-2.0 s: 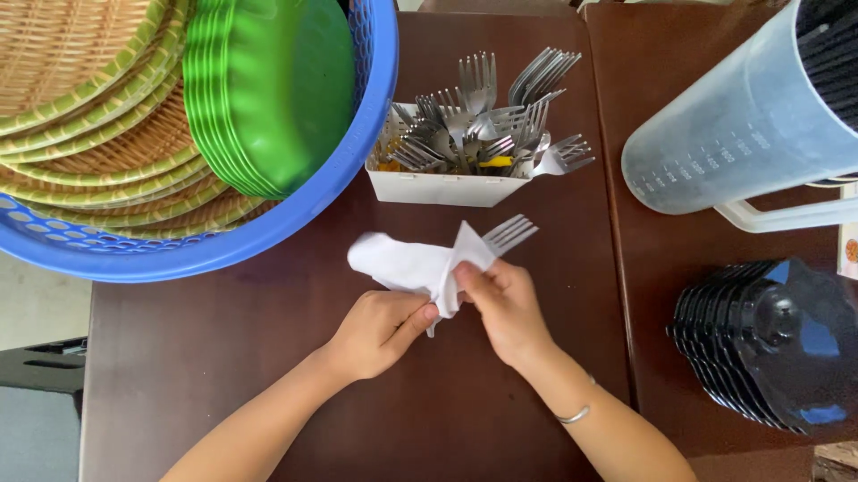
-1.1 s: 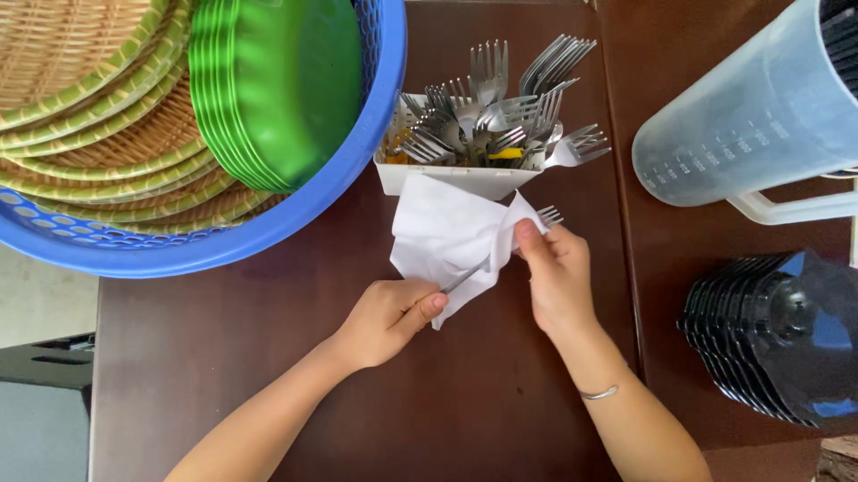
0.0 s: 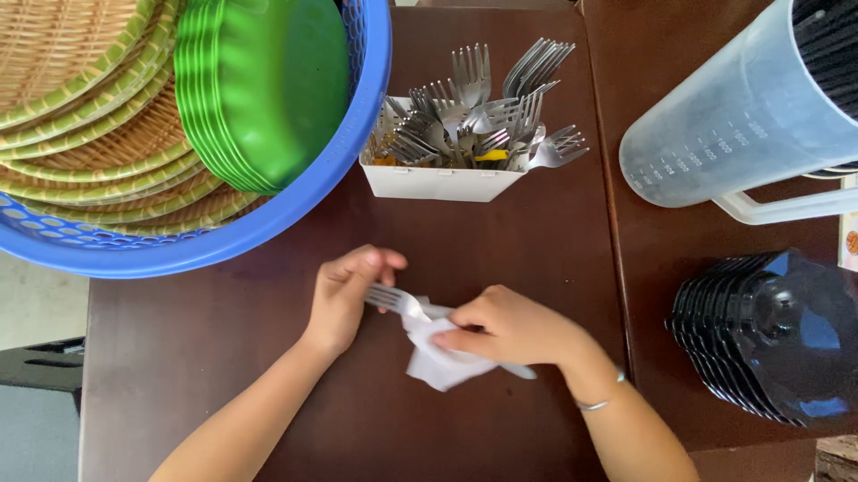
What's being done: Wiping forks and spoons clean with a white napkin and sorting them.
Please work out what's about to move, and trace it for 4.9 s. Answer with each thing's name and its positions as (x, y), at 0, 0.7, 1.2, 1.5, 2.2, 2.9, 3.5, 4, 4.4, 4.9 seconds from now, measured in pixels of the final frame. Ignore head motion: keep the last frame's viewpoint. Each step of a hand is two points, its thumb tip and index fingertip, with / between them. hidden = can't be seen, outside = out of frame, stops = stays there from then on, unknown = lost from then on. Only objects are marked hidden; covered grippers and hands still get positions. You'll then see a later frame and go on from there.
white napkin: (445, 353) (503, 305) (540, 234) (531, 235) (531, 254) (461, 302) (435, 329) (515, 237) (481, 251) (450, 271)
steel table fork: (449, 327) (427, 262) (503, 392) stops
steel table fork: hidden hidden hidden hidden (416, 301) (423, 314) (450, 380) (460, 300) (475, 282) (426, 326)
left hand: (376, 256)/(399, 268) (364, 252)/(374, 262) (397, 275)/(394, 243) (421, 192)/(406, 175) (462, 334)/(489, 317) (443, 317)/(439, 302) (450, 309)/(444, 300) (466, 325)/(464, 290) (440, 315)/(453, 341) (394, 380)/(375, 412)
right hand: (444, 341)/(470, 345) (523, 288)/(533, 294) (630, 185)/(598, 186) (629, 196)/(594, 187) (664, 256)/(623, 201) (513, 309)/(517, 271) (465, 326)/(479, 282) (545, 244)/(523, 229) (518, 245)/(504, 234) (488, 258)/(476, 243)

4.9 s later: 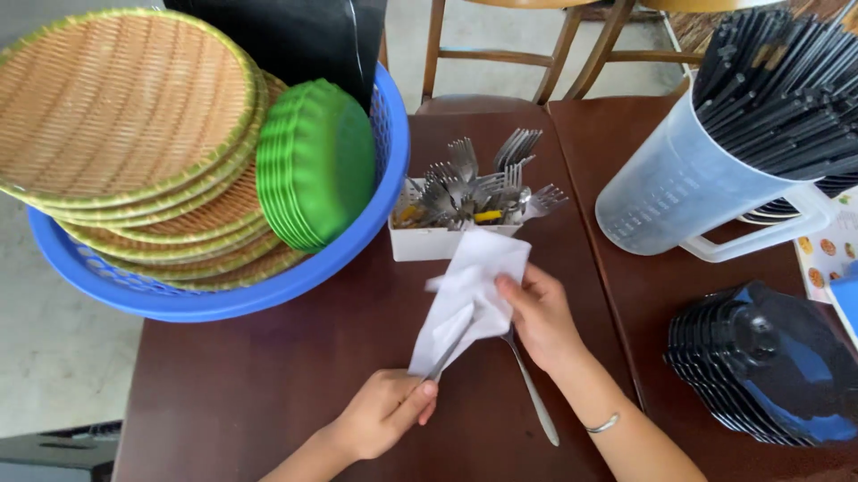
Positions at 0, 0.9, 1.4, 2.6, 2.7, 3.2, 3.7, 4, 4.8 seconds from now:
white napkin: (472, 295) (485, 297) (497, 292) (492, 305) (490, 302) (491, 279) (480, 299) (469, 299) (500, 273)
steel table fork: (456, 340) (448, 337) (478, 334) (468, 345) (466, 338) (466, 321) (465, 326) (472, 319) (472, 317)
left hand: (432, 384)/(415, 419) (415, 368)/(407, 404) (408, 353)/(421, 361) (439, 377)/(449, 368) (431, 370)/(440, 381) (421, 358)/(416, 385) stops
right hand: (503, 281)/(491, 271) (521, 288)/(508, 283) (532, 282)/(512, 273) (523, 298)/(501, 286) (527, 291)/(503, 287) (520, 275)/(506, 279) (510, 283)/(498, 267) (506, 287)/(494, 282) (532, 265)/(512, 266)

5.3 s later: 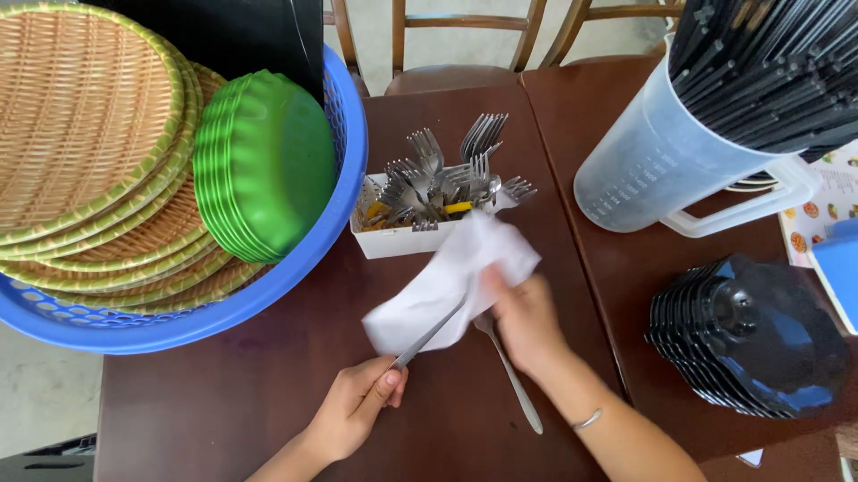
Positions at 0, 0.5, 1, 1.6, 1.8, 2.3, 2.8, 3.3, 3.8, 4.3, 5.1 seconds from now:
white napkin: (453, 284) (432, 296) (426, 303) (449, 278) (420, 308) (416, 314) (407, 336) (420, 407) (546, 309) (481, 260) (507, 294)
steel table fork: (442, 323) (441, 320) (431, 317) (441, 321) (434, 323) (437, 322) (445, 320) (405, 379) (401, 349) (388, 322) (388, 322)
left hand: (395, 370)/(392, 396) (393, 366)/(391, 393) (390, 364)/(390, 391) (394, 367)/(390, 394) (392, 367)/(390, 394) (394, 368)/(390, 395) (408, 391)/(407, 393) (385, 366)/(401, 370) (352, 334)/(370, 361) (370, 350)/(402, 339) (380, 360)/(404, 367)
right hand: (489, 272)/(472, 271) (480, 278)/(467, 284) (469, 281)/(453, 287) (482, 270)/(468, 260) (457, 303)/(442, 298) (450, 309)/(435, 308) (429, 336)/(418, 343) (415, 405)/(441, 413) (571, 288)/(537, 282) (528, 250)/(508, 215) (561, 273)/(556, 211)

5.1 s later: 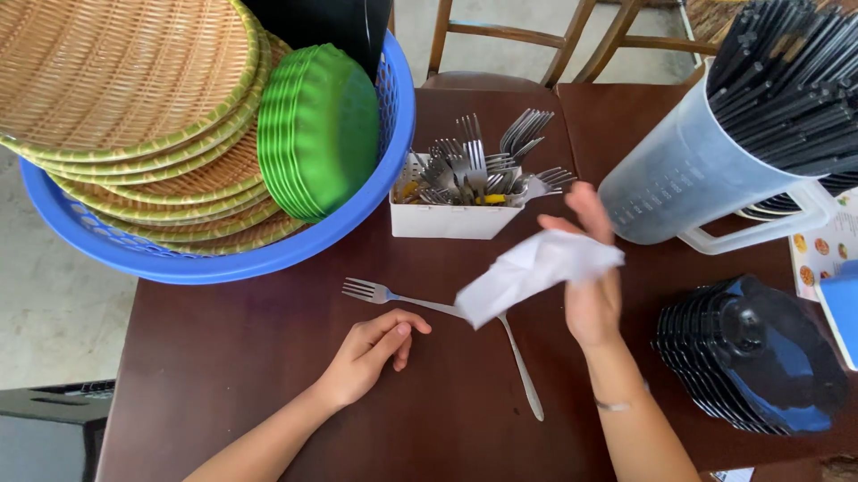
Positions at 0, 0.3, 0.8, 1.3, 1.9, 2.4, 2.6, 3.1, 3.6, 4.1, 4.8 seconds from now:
white napkin: (534, 270) (511, 250) (510, 256) (463, 314) (453, 311) (441, 309) (443, 321) (453, 313) (444, 313) (450, 314) (471, 293)
small yellow-handled fork: (503, 198) (503, 198) (505, 194) (422, 291) (419, 300) (421, 317) (429, 324) stops
left hand: (404, 325)/(425, 334) (414, 336)/(428, 346) (417, 339)/(429, 348) (414, 348)/(432, 320) (408, 328)/(424, 312) (407, 332)/(424, 334) (413, 337)/(422, 341) (413, 343)/(420, 349) (414, 343)/(406, 354) (419, 343)/(409, 355) (422, 346)/(409, 359)
right hand: (590, 253)/(587, 197) (566, 223)/(544, 194) (560, 228)/(533, 197) (481, 294)/(445, 283) (472, 279)/(433, 280) (446, 313)/(415, 288) (438, 315)/(420, 317) (480, 275)/(464, 284) (457, 296)/(451, 296) (466, 289)/(456, 288) (502, 255)/(482, 265)

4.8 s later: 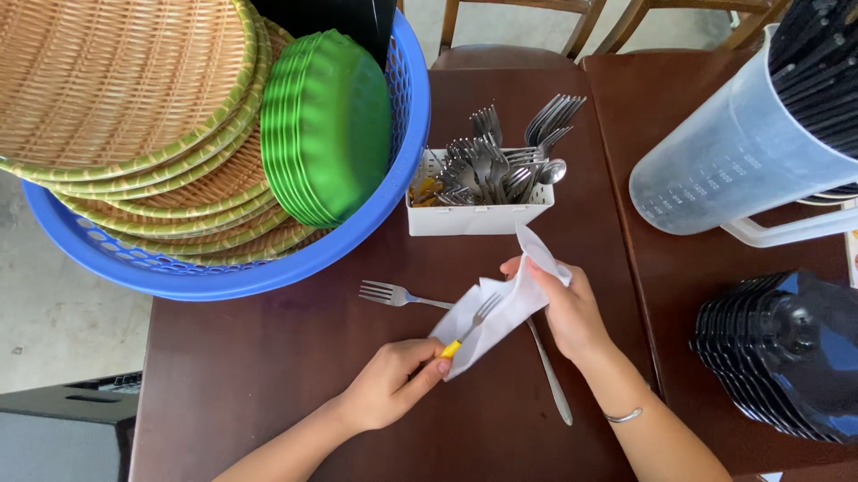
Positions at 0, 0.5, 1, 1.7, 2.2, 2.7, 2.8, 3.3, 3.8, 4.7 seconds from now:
white napkin: (499, 303) (484, 302) (473, 304) (459, 300) (457, 298) (461, 299) (460, 298) (456, 301) stops
small yellow-handled fork: (459, 341) (456, 324) stops
left hand: (449, 363)/(435, 375) (445, 348)/(441, 365) (446, 351)/(442, 364) (449, 353)/(445, 363) (448, 350)/(444, 361) stops
right hand: (533, 263)/(510, 272) (528, 260)/(466, 284) (492, 293)/(470, 298) (489, 298)/(495, 292) (486, 300)/(511, 299) (484, 307)/(503, 313) (484, 309)/(503, 308) (498, 294)/(483, 296) (501, 298)/(495, 322) (505, 292)/(476, 310)

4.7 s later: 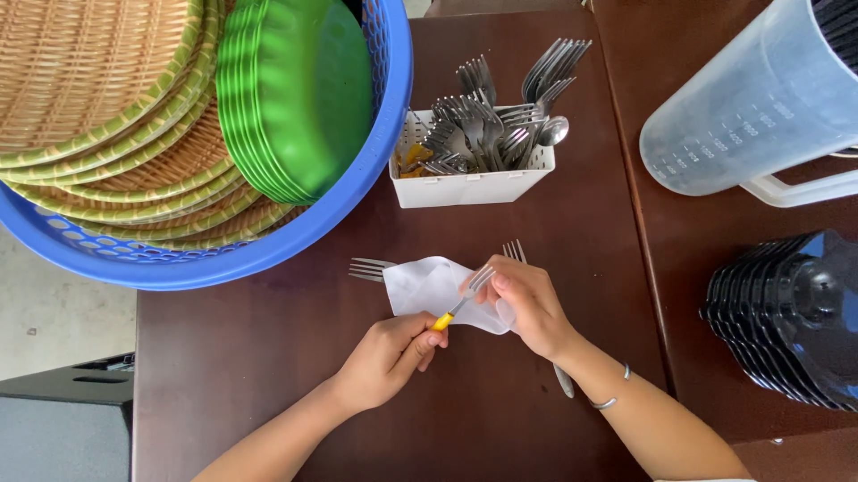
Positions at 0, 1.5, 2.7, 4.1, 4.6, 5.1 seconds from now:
white napkin: (442, 292) (425, 283) (422, 298) stops
small yellow-handled fork: (450, 315) (432, 298) (448, 309) (442, 308) (439, 312) (429, 318)
left hand: (437, 334)/(440, 346) (439, 335)/(436, 323) (437, 331)/(451, 323) (434, 332)/(449, 290) (428, 336)/(448, 300) (433, 331)/(444, 308)
right hand: (499, 278)/(469, 298) (473, 315)/(474, 298) (459, 309)/(466, 295) (471, 284)/(466, 277) (474, 286)/(469, 277) (465, 296)/(467, 286)

